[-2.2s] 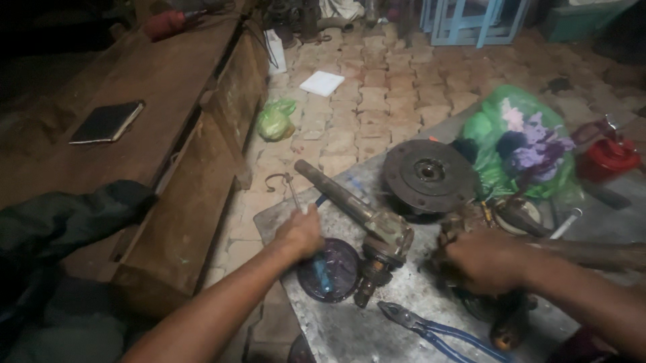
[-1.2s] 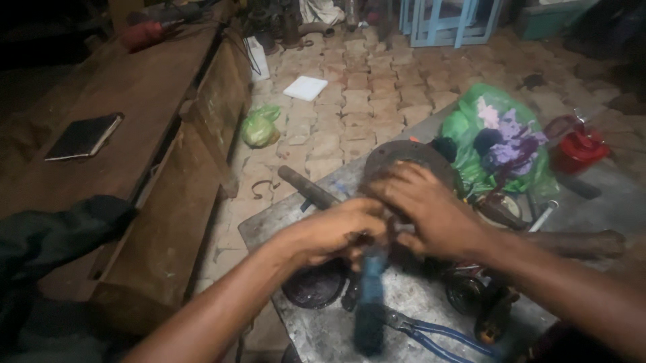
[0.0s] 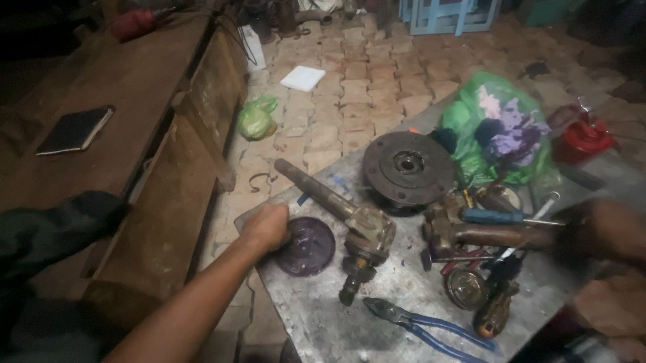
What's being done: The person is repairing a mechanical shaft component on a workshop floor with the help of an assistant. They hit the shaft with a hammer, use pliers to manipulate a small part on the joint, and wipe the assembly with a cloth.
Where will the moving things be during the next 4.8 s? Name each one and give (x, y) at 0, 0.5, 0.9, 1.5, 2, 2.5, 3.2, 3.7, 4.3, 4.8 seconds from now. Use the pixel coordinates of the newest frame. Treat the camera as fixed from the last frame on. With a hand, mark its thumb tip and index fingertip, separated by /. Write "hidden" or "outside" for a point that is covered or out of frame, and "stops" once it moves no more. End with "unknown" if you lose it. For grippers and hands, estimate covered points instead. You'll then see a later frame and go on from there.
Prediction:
round purple grease lid: (304, 246) (287, 217) (382, 178) (416, 163) stops
steel shaft with knuckle joint: (352, 216) (352, 216) (352, 216) (358, 217) (354, 212) (353, 207) (315, 229) (303, 235) (258, 244) (258, 244)
metal engine valve: (449, 259) (449, 259) (449, 259) (449, 259) hidden hidden hidden (415, 242) (366, 235) (316, 228)
greasy roller bearing: (358, 268) (358, 268) (358, 268) (358, 268) (357, 264) (366, 259) (342, 271) (338, 271) (336, 277) (336, 277)
left hand: (284, 232)/(281, 220) (261, 204)/(253, 196) (351, 171)/(336, 178) (359, 198)/(340, 198) (359, 189)/(363, 197) (320, 186)/(345, 192) (319, 203)/(322, 221) (307, 204)/(293, 204) (329, 237)/(323, 217) (323, 236)/(321, 224)
right hand: (561, 247)/(555, 234) (533, 222)/(539, 202) (428, 160)/(416, 158) (463, 166)/(466, 160) (379, 214)/(379, 228) (371, 233)/(382, 214) (413, 231)/(408, 217) (426, 261)/(437, 263) (421, 259)/(421, 249) (370, 258)/(371, 236)

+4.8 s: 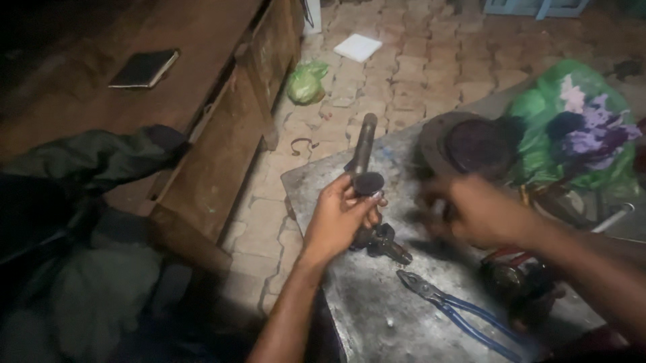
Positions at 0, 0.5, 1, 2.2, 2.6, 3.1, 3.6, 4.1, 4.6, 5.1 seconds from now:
steel shaft with knuckle joint: (359, 166) (359, 166) (359, 166) (359, 166) (359, 166) (359, 166) (340, 195) (322, 211) stops
blue-handled pliers: (447, 302) (430, 295) (459, 183) (433, 126) (436, 187) (426, 245) (426, 246) (425, 247) (432, 237) (428, 178)
metal engine valve: (368, 192) (370, 195) (370, 194) (372, 191) (340, 187) (322, 217) (318, 233) (312, 237) (331, 250) (332, 251)
left hand: (377, 199)/(377, 187) (378, 201)/(379, 194) (380, 200)/(383, 197) (376, 201)/(382, 203) (352, 193)/(355, 189) (329, 221)/(333, 224) (325, 235)/(335, 242) (319, 239)/(322, 232) (321, 249)/(325, 239) (337, 252)/(339, 243)
right hand: (421, 228)/(424, 208) (446, 322)/(457, 303) (484, 196)/(465, 168) (455, 162)/(431, 128) (464, 215)/(451, 193) (436, 270)/(443, 233) (366, 262)/(379, 238) (438, 279)/(437, 233) (445, 263)/(454, 240) (463, 204)/(458, 191)

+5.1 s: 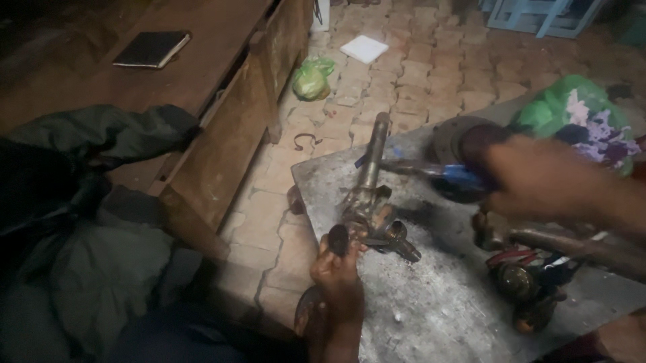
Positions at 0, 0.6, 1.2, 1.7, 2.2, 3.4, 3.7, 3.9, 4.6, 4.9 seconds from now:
blue-handled pliers: (450, 174) (372, 192) (405, 167) (416, 187) (386, 194) (424, 176) (410, 192) (404, 197) (499, 91) (433, 156)
metal engine valve: (353, 241) (352, 243) (340, 233) (348, 233) (358, 230) (349, 229) (358, 226) (360, 227) (369, 216) (372, 214)
left hand: (355, 243)/(358, 234) (355, 243)/(359, 238) (345, 235)/(350, 220) (361, 236)/(365, 219) (372, 232)/(367, 225) (366, 236)/(363, 227) (379, 229)/(376, 219) (383, 228)/(381, 221) (391, 227)/(382, 208) (388, 226)/(387, 216)
right hand: (489, 200)/(483, 188) (416, 176)/(377, 169) (438, 178)/(423, 160) (469, 192)/(433, 163) (443, 185)/(400, 175) (478, 190)/(442, 157) (472, 198)/(429, 167) (459, 193)/(423, 178) (458, 155)/(452, 106) (481, 192)/(456, 150)

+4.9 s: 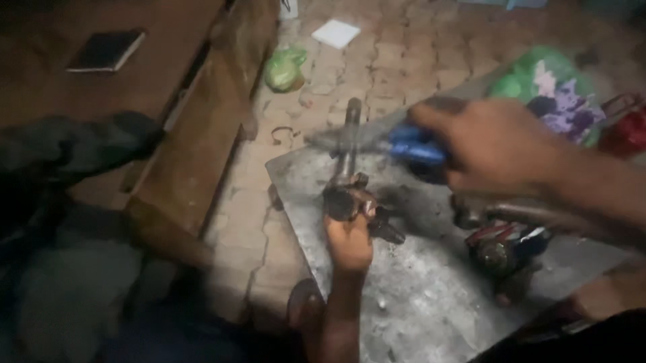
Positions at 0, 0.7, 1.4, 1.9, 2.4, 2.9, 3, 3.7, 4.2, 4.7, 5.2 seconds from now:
blue-handled pliers: (396, 143) (410, 184) (330, 219) (329, 223) (354, 194) (435, 148) (448, 152) (445, 158) (423, 129) (394, 102) (391, 129)
metal engine valve: (343, 207) (312, 238) (315, 249) (316, 247) (323, 232) (324, 185) (345, 168) (366, 163) (370, 168) stops
left hand: (360, 217)/(359, 207) (338, 234)/(324, 240) (341, 236)/(317, 225) (338, 241)/(327, 225) (335, 241)/(338, 237) (354, 195)/(350, 185) (370, 172)/(362, 161) (375, 161)/(373, 161) stops
right hand: (444, 176)/(418, 136) (467, 206)/(435, 161) (382, 209)/(349, 186) (346, 191)/(326, 173) (403, 190)/(388, 174) (486, 186)/(464, 156) (484, 186)/(468, 153) (481, 187)/(464, 154) (478, 157)/(450, 128) (434, 123)/(417, 100) (417, 138)/(397, 121)

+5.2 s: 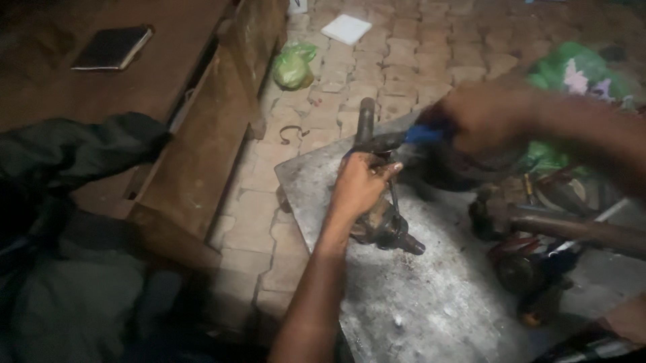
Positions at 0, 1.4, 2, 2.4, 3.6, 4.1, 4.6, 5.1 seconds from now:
blue-handled pliers: (416, 135) (452, 168) (388, 201) (351, 235) (499, 157) (492, 167) (435, 147) (466, 151)
metal engine valve: (391, 179) (346, 247) (347, 249) (345, 251) (368, 184) (383, 170) (390, 174) (395, 181)
left hand: (400, 166)/(390, 167) (346, 247)/(343, 238) (353, 248)/(350, 241) (352, 250)/(352, 252) (371, 186)/(374, 177) (395, 174)/(391, 160) (400, 177)/(397, 170) (396, 174)/(394, 170)
right hand: (445, 146)/(423, 127) (473, 208)/(468, 175) (450, 221)/(409, 184) (403, 220)/(411, 212) (538, 202)/(516, 170) (532, 207)/(505, 175) (494, 173)/(456, 129) (514, 174)/(511, 159)

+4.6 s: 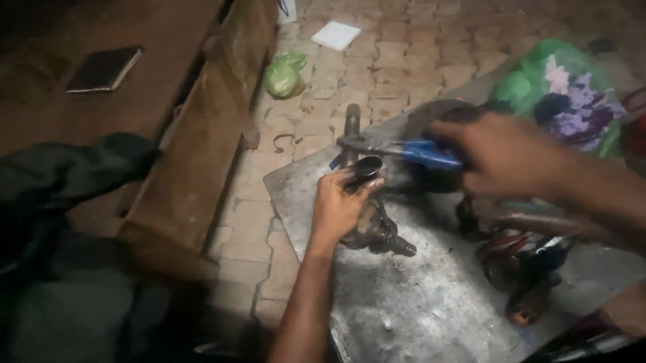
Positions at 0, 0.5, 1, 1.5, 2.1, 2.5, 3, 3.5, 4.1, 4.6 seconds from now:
steel shaft with knuckle joint: (363, 212) (363, 212) (363, 212) (363, 212) (363, 212) (363, 212) (363, 212) (363, 212) (363, 212) (356, 185)
blue-handled pliers: (412, 150) (446, 152) (503, 137) (472, 172) (396, 206) (362, 222) (366, 226) (471, 180) (441, 216) (448, 213)
metal engine valve: (371, 178) (380, 185) (333, 227) (340, 245) (340, 249) (343, 246) (346, 246) (342, 239) (428, 318) (418, 293)
greasy roller bearing: (384, 237) (384, 237) (384, 237) (384, 237) (384, 237) (384, 237) (384, 237) (384, 237) (384, 237) (403, 241)
left hand: (381, 181)/(379, 174) (377, 179)/(376, 175) (330, 225)/(328, 219) (340, 246)/(334, 236) (337, 251)/(335, 241) (346, 248)/(348, 264) (351, 246)/(350, 263) (350, 241)/(348, 232) (455, 282)/(446, 260) (393, 182)/(359, 169)
right hand: (469, 173)/(432, 131) (492, 173)/(489, 158) (503, 190)/(494, 162) (484, 221)/(476, 183) (425, 241)/(411, 206) (427, 219)/(386, 186) (408, 209)/(390, 200) (502, 221)/(501, 199) (466, 244)/(447, 197) (401, 272)/(414, 232)

